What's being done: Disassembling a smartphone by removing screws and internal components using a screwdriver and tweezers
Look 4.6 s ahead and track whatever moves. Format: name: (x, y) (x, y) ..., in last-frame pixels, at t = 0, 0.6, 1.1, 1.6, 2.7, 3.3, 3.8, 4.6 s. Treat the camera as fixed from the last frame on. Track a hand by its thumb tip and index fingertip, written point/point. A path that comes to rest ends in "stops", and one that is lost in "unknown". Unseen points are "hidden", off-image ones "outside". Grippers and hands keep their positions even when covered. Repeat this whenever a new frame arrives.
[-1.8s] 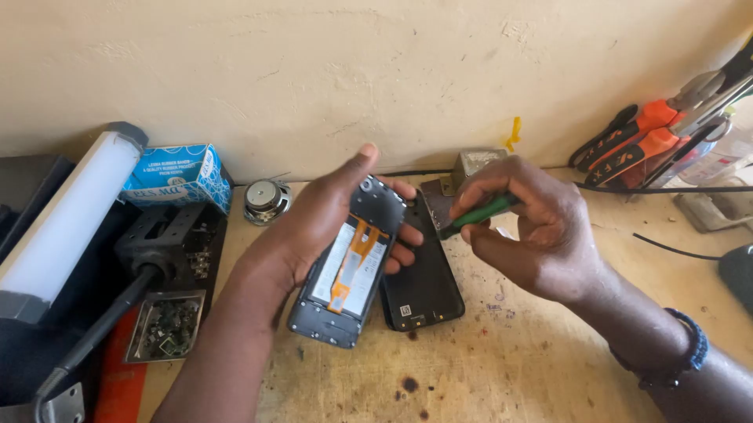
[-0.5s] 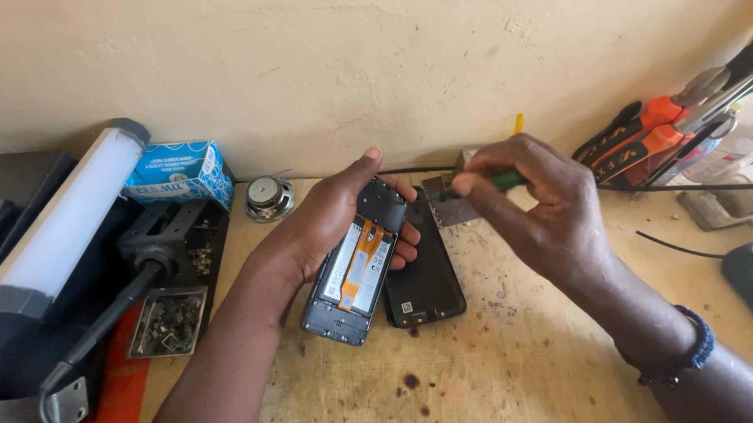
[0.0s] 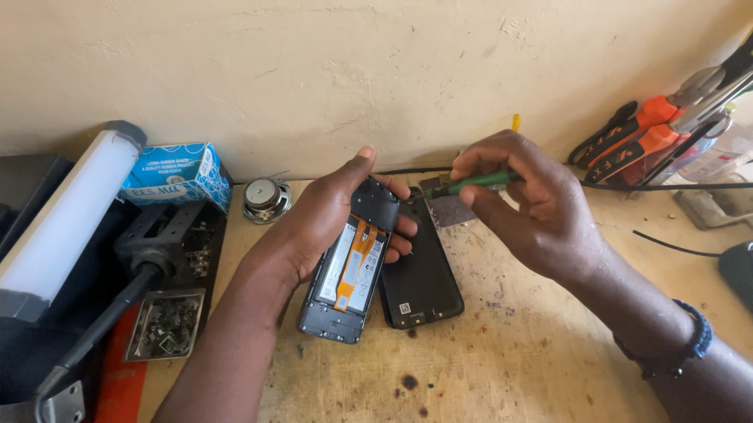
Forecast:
green screwdriver: (468, 183) (473, 179) (473, 178) (476, 184) (483, 180) (491, 183) (482, 183) (471, 188)
left hand: (371, 147)/(407, 196) (375, 149)/(409, 198) (373, 147)/(410, 194) (377, 148)/(414, 195) (364, 142)/(403, 186) (385, 152)/(422, 203) (384, 151)/(420, 198) (375, 150)/(410, 193)
right hand: (467, 189)/(461, 169) (476, 177)/(466, 159) (478, 191)/(470, 157) (477, 174)/(473, 169) (474, 188)/(486, 172) (479, 189)/(498, 176) (472, 188)/(490, 182) (465, 194)/(451, 179)

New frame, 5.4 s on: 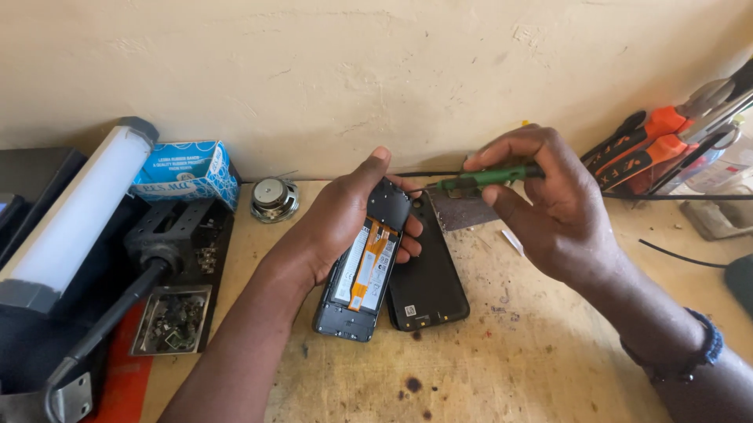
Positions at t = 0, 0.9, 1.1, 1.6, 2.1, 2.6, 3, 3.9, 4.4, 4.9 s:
green screwdriver: (482, 180) (483, 178) (484, 180) (486, 207) (484, 192) (476, 198) (475, 195) (479, 184) (480, 187) (485, 207)
right hand: (488, 187)/(487, 161) (479, 181)/(485, 165) (483, 189)/(489, 173) (491, 219)/(490, 206) (482, 201)/(493, 191) (474, 203)/(474, 198) (473, 204)/(468, 172) (478, 196)/(478, 161) (473, 200)/(485, 182) (477, 216)/(486, 209)

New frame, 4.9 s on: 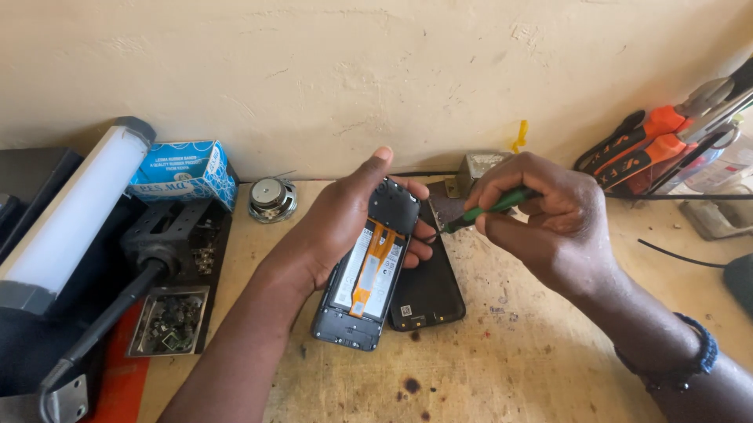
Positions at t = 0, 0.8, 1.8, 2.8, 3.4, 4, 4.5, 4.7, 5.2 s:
green screwdriver: (484, 208) (463, 216) (469, 199) (464, 201) (463, 203) (465, 205) (484, 220) (490, 217) (489, 192)
left hand: (387, 150)/(428, 197) (385, 155)/(423, 199) (367, 144)/(412, 184) (373, 147)/(416, 189) (372, 148)/(412, 189) (372, 147)/(410, 188) (388, 152)/(427, 200) (393, 164)/(428, 210) (398, 166)/(434, 216)
right hand: (476, 217)/(484, 210) (464, 223)/(471, 226) (467, 195)/(463, 173) (463, 200)/(475, 188) (465, 212)/(472, 201) (462, 215)/(473, 204) (474, 223)/(476, 231) (484, 219)/(497, 218) (483, 196)/(500, 195)

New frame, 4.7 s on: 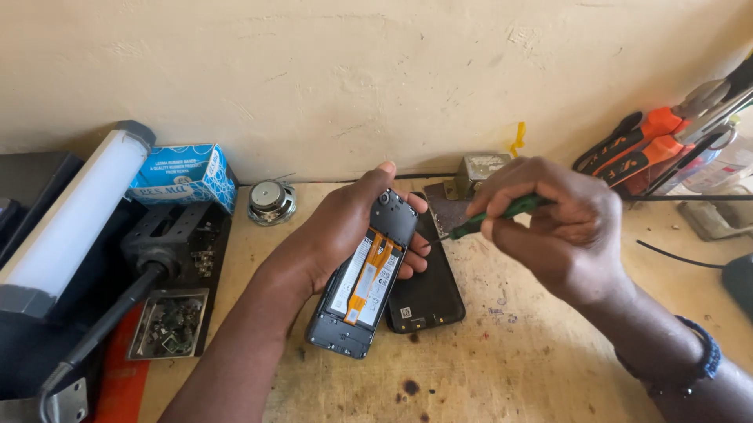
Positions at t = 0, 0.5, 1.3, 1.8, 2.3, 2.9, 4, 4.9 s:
green screwdriver: (487, 219) (486, 194) (478, 191) (472, 178) (477, 187) (477, 186) (477, 188) (482, 191)
left hand: (391, 165)/(426, 211) (396, 168)/(433, 217) (390, 168)/(423, 215) (388, 168)/(424, 210) (389, 173)/(421, 218) (379, 152)/(422, 218) (370, 146)/(418, 216) (373, 146)/(428, 218)
right hand: (481, 220)/(494, 220) (480, 197)/(497, 197) (475, 190)/(471, 164) (470, 186)/(469, 176) (481, 195)/(471, 163) (490, 174)/(478, 162) (471, 195)/(474, 177) (476, 196)/(489, 189)

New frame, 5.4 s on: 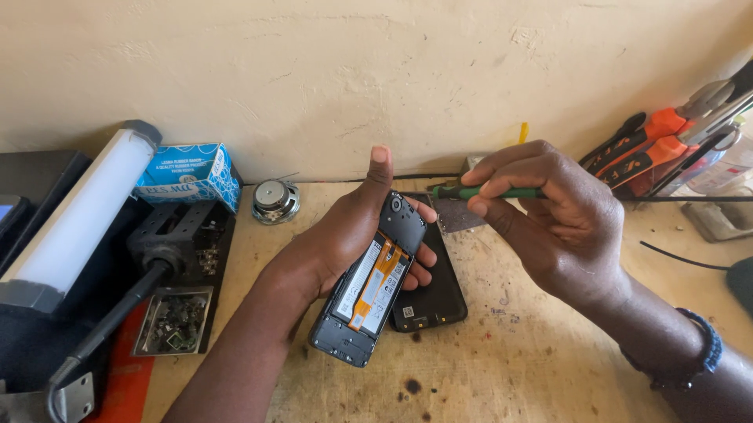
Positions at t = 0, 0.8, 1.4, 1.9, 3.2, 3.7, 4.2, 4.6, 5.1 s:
opened smartphone with exposed battery: (371, 280) (375, 283) (373, 279) (371, 275) (368, 276) (351, 258) (373, 275) (376, 275) (375, 264)
green screwdriver: (480, 193) (485, 186) (484, 179) (483, 179) (483, 185) (483, 214) (480, 206) (470, 212) (458, 218)
left hand: (380, 148)/(433, 222) (380, 149)/(435, 226) (377, 146)/(431, 221) (370, 144)/(425, 215) (374, 146)/(427, 216) (343, 127)/(411, 192) (369, 143)/(431, 210) (366, 143)/(430, 207) (340, 136)/(418, 198)
right hand: (474, 197)/(485, 194) (477, 204)/(487, 150) (473, 207)/(492, 149) (488, 190)/(492, 161) (477, 193)/(497, 186) (470, 216)/(493, 219) (473, 218)/(500, 208) (462, 222)/(484, 218) (465, 227)/(454, 197)

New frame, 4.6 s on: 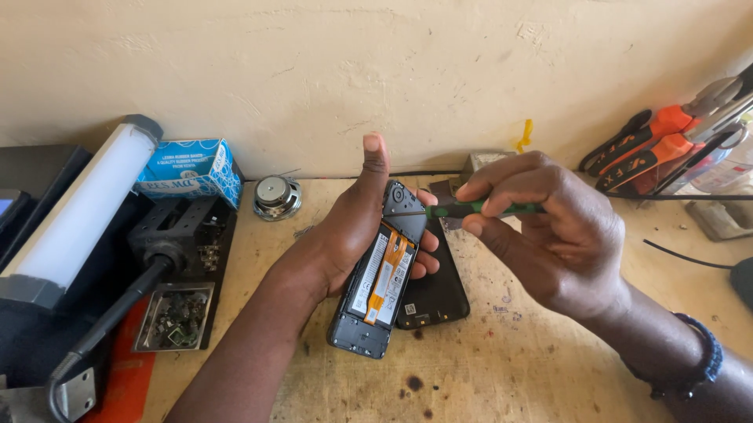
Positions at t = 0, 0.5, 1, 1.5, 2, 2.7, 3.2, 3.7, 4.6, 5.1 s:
opened smartphone with exposed battery: (379, 271) (378, 261) (382, 261) (384, 259) (383, 260) (352, 244) (365, 268) (367, 266) (412, 268) (410, 277)
green screwdriver: (475, 209) (463, 215) (472, 195) (472, 195) (475, 196) (499, 206) (500, 202) (488, 212) (490, 214) hidden
left hand: (370, 138)/(433, 204) (344, 131)/(422, 195) (348, 133)/(423, 193) (347, 133)/(424, 189) (349, 134)/(423, 192) (333, 123)/(397, 175) (374, 137)/(425, 206) (371, 132)/(429, 199) (383, 149)/(442, 191) (416, 181)/(449, 206)
right hand: (468, 219)/(490, 215) (471, 224)/(460, 194) (467, 219)/(481, 155) (479, 212)/(486, 169) (477, 212)/(485, 180) (489, 212)/(510, 203) (491, 209)/(509, 196) (476, 221)/(490, 221) (527, 221)/(517, 214) (324, 171)/(324, 168)

